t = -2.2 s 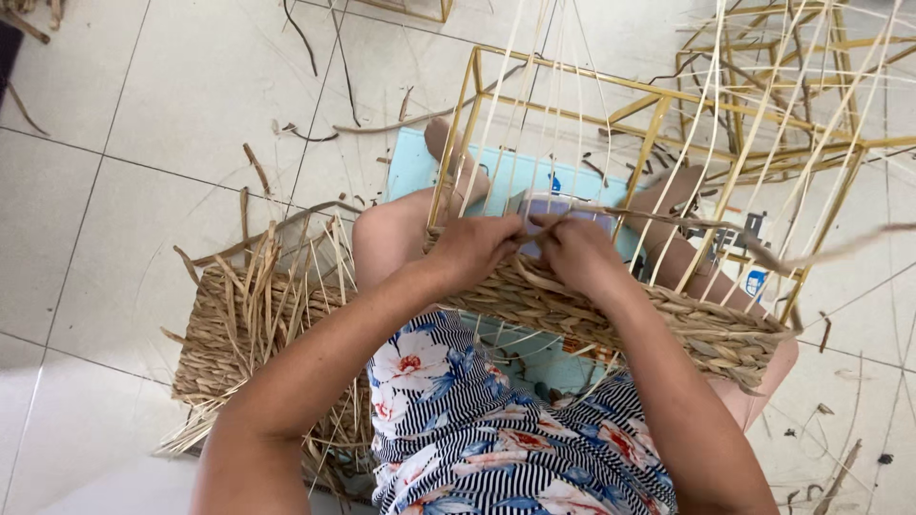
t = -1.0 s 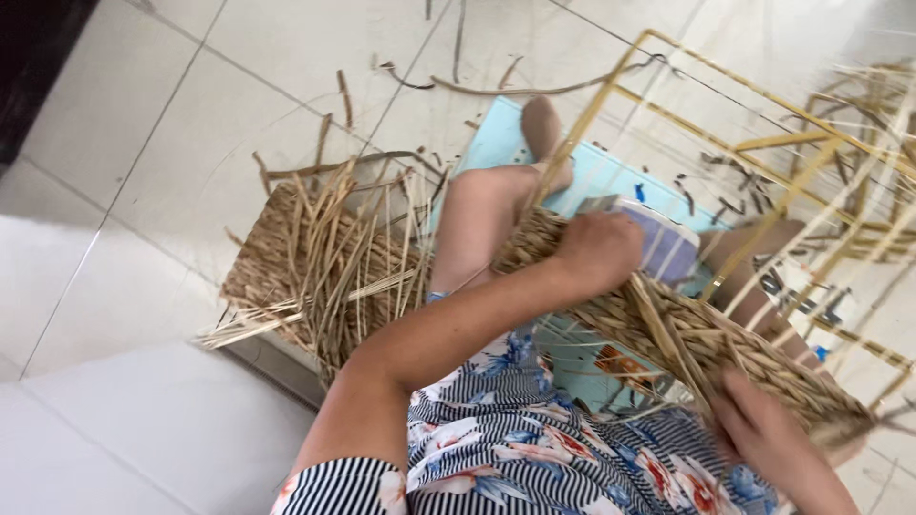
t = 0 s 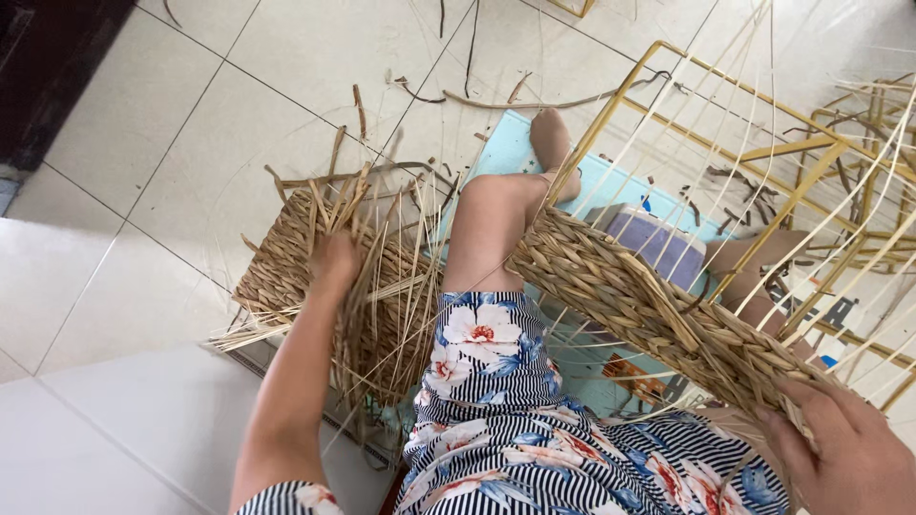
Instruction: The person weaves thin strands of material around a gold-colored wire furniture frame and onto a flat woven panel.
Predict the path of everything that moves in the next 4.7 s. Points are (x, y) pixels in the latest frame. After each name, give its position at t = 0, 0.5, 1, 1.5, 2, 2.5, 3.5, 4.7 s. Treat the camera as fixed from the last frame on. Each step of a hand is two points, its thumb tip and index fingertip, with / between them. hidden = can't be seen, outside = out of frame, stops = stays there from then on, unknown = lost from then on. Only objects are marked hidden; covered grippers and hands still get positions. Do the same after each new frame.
gold wire frame with woven panel: (716, 257) (729, 261) (729, 261) (742, 260) (733, 262) (735, 255) (729, 266) (734, 266)
long tan straw strand: hidden (460, 272) (754, 300) (794, 394) (499, 359) (767, 408) (839, 260) (830, 357)
left hand: (355, 243)/(351, 244) (491, 297)/(485, 273) (575, 220)/(582, 218) (631, 239)/(636, 223) (607, 275)/(607, 269) (629, 252)/(632, 248) (636, 268)/(637, 254) (658, 269)/(666, 265)
right hand: (764, 418)/(787, 382) (549, 356)/(567, 295) outside (666, 295)/(668, 281) (618, 267)/(620, 256) (634, 309)/(656, 294) (662, 255)/(648, 238) (691, 316)/(703, 306)

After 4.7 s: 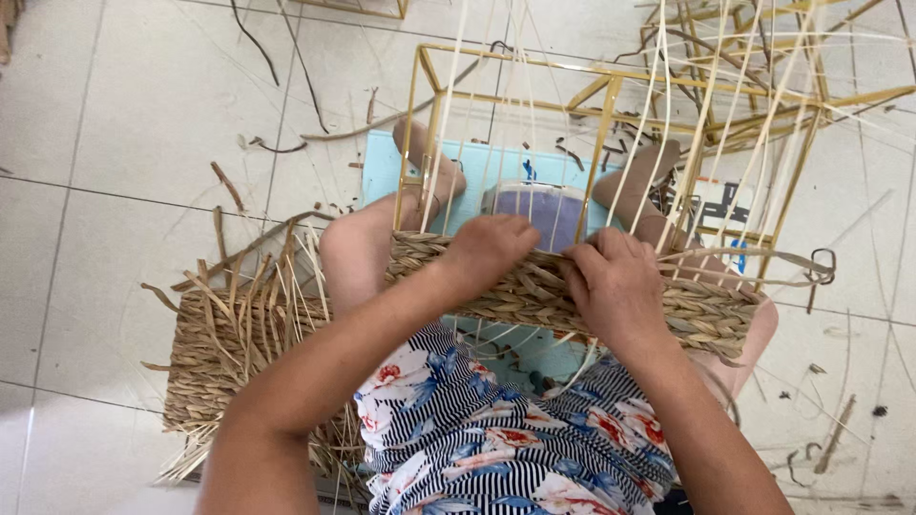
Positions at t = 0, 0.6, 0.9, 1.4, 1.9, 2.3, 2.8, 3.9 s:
long tan straw strand: (687, 265) (693, 324) (663, 263) (669, 286) (717, 202) (694, 240) (680, 255) (681, 238)
left hand: (524, 241)/(528, 235) (504, 252)/(526, 250) (512, 272)/(530, 254) (524, 260)/(521, 251) (529, 247)/(530, 228) (533, 249)/(524, 248) (535, 237)/(539, 232) (533, 251)/(533, 243)
right hand: (563, 275)/(570, 261) (563, 310)/(576, 292) (617, 261)/(616, 256) (529, 252)/(521, 241) (672, 248)/(675, 214) (567, 262)/(564, 236) (576, 292)/(581, 280) (576, 261)/(576, 245)

